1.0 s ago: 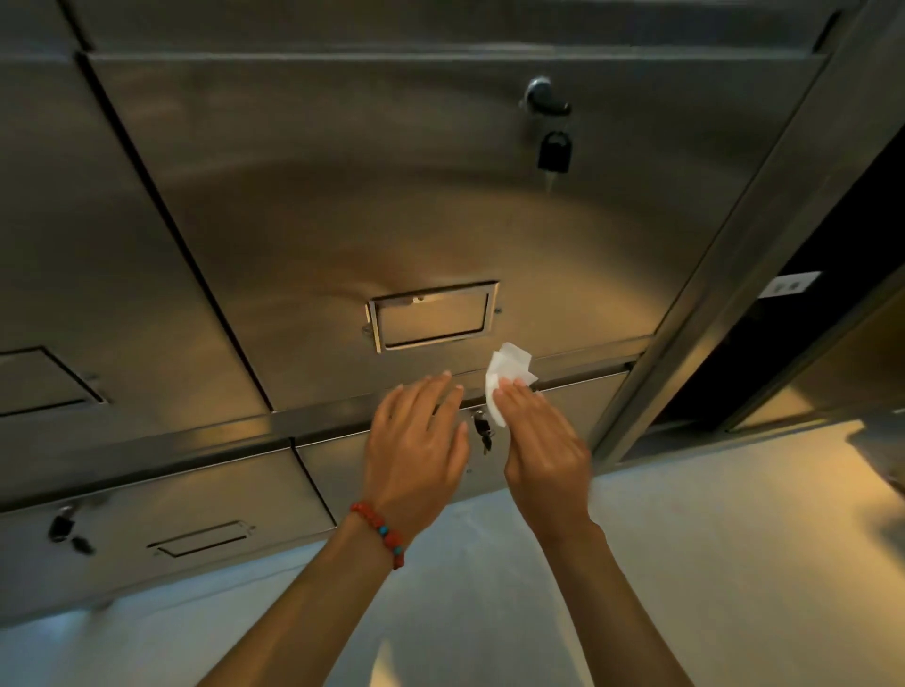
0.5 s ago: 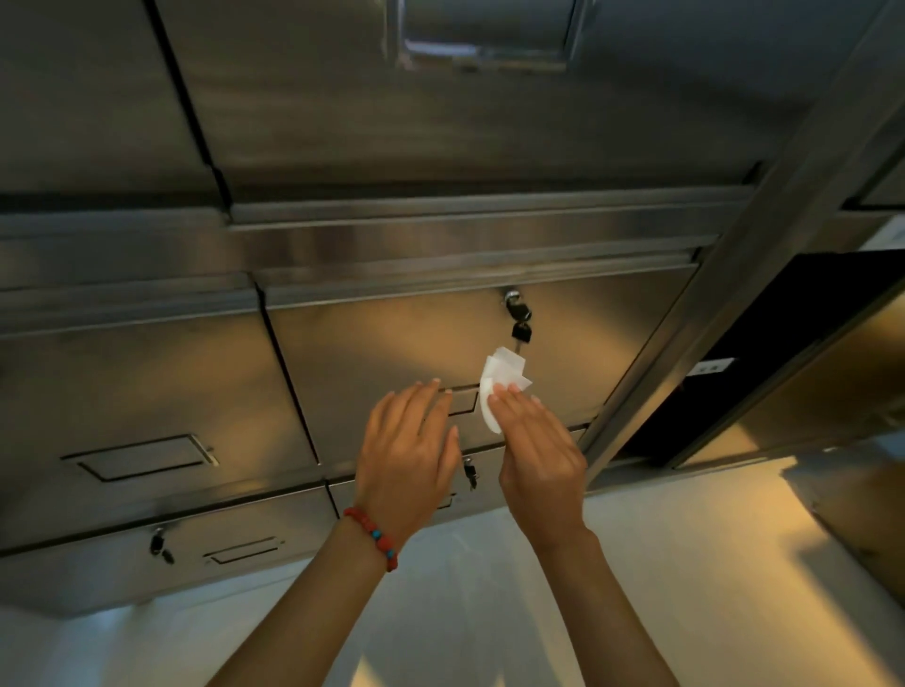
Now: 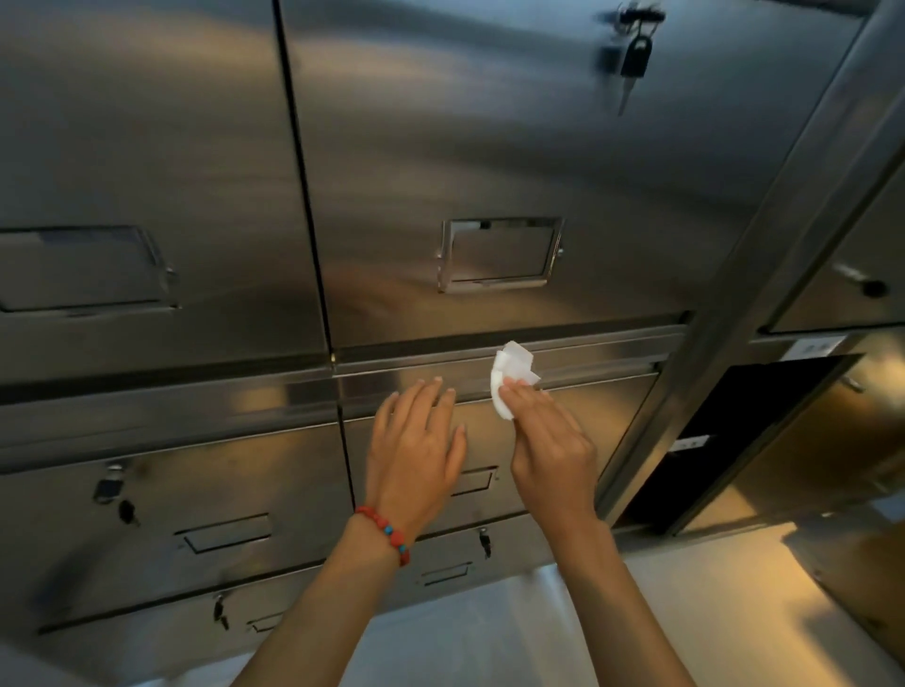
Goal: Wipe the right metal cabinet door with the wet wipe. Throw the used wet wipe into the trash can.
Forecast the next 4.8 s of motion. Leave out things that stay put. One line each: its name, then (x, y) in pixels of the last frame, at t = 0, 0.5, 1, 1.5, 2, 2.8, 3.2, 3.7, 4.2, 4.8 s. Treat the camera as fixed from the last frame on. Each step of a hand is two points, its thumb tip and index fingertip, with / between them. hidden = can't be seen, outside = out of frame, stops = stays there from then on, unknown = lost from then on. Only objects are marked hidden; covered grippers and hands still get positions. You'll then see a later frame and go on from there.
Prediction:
white wet wipe: (511, 374) (449, 299) (371, 261) (159, 306) outside hidden hidden outside outside outside
left hand: (459, 421)/(447, 398) (382, 353)/(368, 318) (295, 333)/(270, 293) (65, 429)/outside unknown
right hand: (518, 422)/(506, 386) (457, 361)/(441, 313) (405, 330)/(372, 277) (229, 379)/(160, 326) outside unknown

